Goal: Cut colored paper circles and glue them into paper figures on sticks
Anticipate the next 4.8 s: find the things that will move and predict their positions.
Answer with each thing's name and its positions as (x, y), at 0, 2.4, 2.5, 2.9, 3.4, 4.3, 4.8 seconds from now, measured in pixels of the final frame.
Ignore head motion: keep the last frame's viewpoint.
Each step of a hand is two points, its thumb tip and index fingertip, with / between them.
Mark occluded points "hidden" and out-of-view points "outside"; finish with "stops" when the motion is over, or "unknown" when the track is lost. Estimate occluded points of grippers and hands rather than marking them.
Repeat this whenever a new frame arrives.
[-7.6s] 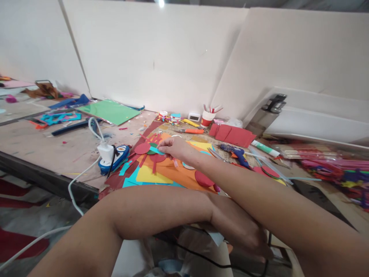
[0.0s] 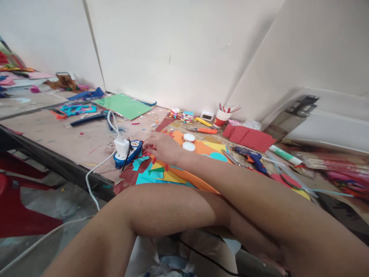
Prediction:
right hand: (149, 148)/(144, 151) (144, 149)/(141, 154) (144, 149)/(143, 154) (140, 148)/(141, 150) (175, 134)/(174, 134) (241, 152)/(241, 148) (242, 172)/(235, 172)

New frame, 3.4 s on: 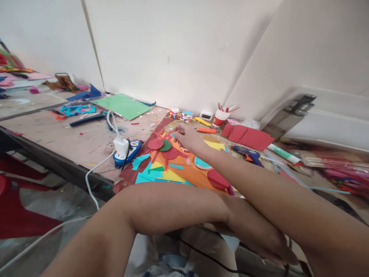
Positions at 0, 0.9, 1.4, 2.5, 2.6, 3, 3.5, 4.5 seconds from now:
red paper circle: (218, 178) (218, 178) (218, 178) (223, 174) (231, 156) (238, 146) (232, 140) (227, 137)
left hand: (288, 259)/(278, 255) (288, 170)/(279, 173) (226, 153)/(218, 154) (229, 136)/(223, 142) (232, 134)/(227, 139) (250, 148)/(239, 146) (239, 140)/(233, 140) (231, 138)/(222, 136)
right hand: (174, 133)/(173, 133) (239, 150)/(239, 146) (240, 170)/(233, 170) (225, 181)/(221, 167) (235, 164)/(231, 154) (233, 154)/(243, 136) (254, 165)/(253, 168) (248, 163)/(244, 166)

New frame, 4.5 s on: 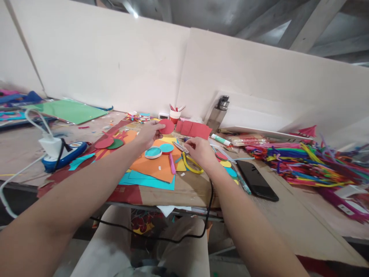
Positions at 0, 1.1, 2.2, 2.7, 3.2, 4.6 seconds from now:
red paper circle: (166, 126) (166, 153) (138, 102) (148, 114) (159, 138) (164, 145)
small turquoise paper strip: hidden hidden hidden (157, 144) (174, 140) (177, 135)
left hand: (167, 126)/(162, 125) (167, 152)/(173, 143) (137, 100)/(136, 98) (147, 112)/(149, 107) (166, 131)/(165, 135) (178, 136)/(176, 140)

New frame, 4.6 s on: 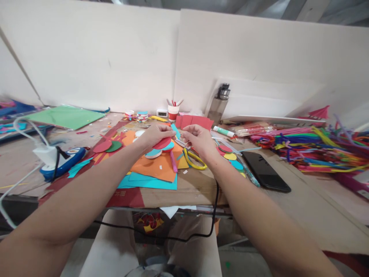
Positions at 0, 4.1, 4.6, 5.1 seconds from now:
red paper circle: (163, 143) (154, 130) stops
small turquoise paper strip: (176, 132) (162, 116) stops
scissors with yellow and red handles: (190, 155) hidden (182, 137) hidden
left hand: (177, 132)/(175, 137) (165, 119)/(158, 122) stops

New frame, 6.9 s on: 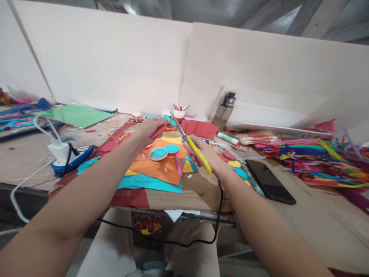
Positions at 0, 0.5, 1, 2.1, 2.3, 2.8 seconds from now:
red paper circle: (159, 131) (159, 132) (159, 132) (172, 147) stops
small turquoise paper strip: (170, 120) (170, 121) (170, 121) (186, 137) stops
scissors with yellow and red handles: (189, 141) (189, 141) (189, 140) (200, 134) (200, 134) (198, 136)
left hand: (173, 121)/(170, 126) (174, 122)/(169, 127) (173, 122)/(169, 127) (187, 137)/(184, 142) (189, 137)/(185, 142) (189, 134)/(191, 136)
right hand: (180, 145)/(184, 146) (180, 145)/(184, 145) (180, 145)/(184, 147) (187, 137)/(194, 130) (188, 136)/(193, 130) (189, 139)/(191, 136)

